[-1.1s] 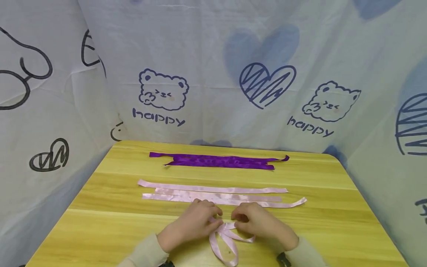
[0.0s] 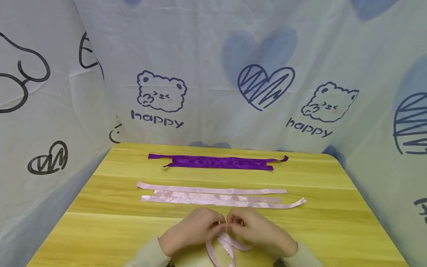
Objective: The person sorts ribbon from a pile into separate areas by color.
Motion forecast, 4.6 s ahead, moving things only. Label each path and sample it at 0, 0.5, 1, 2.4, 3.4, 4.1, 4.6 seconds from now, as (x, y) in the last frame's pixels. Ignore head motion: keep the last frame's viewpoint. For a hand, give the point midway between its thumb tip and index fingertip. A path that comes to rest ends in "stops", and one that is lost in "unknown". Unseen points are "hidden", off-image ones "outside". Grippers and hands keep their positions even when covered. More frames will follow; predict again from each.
light pink satin ribbon: (225, 226) (222, 210) (221, 198) (216, 187) (216, 184) stops
left hand: (224, 222) (209, 207) (198, 196) (176, 183) (179, 178) (164, 180) (165, 179)
right hand: (225, 223) (232, 211) (243, 198) (253, 190) (255, 189) (262, 185) (269, 184)

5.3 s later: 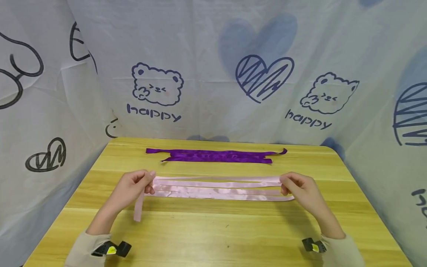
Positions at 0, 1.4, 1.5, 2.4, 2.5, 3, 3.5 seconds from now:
light pink satin ribbon: (213, 179) (214, 186) (214, 186) (215, 201) (215, 197) (215, 201) (217, 204)
left hand: (155, 178) (141, 184) (140, 184) (149, 195) stops
right hand: (275, 179) (290, 181) (291, 181) (290, 190) (290, 190) (289, 194) (295, 197)

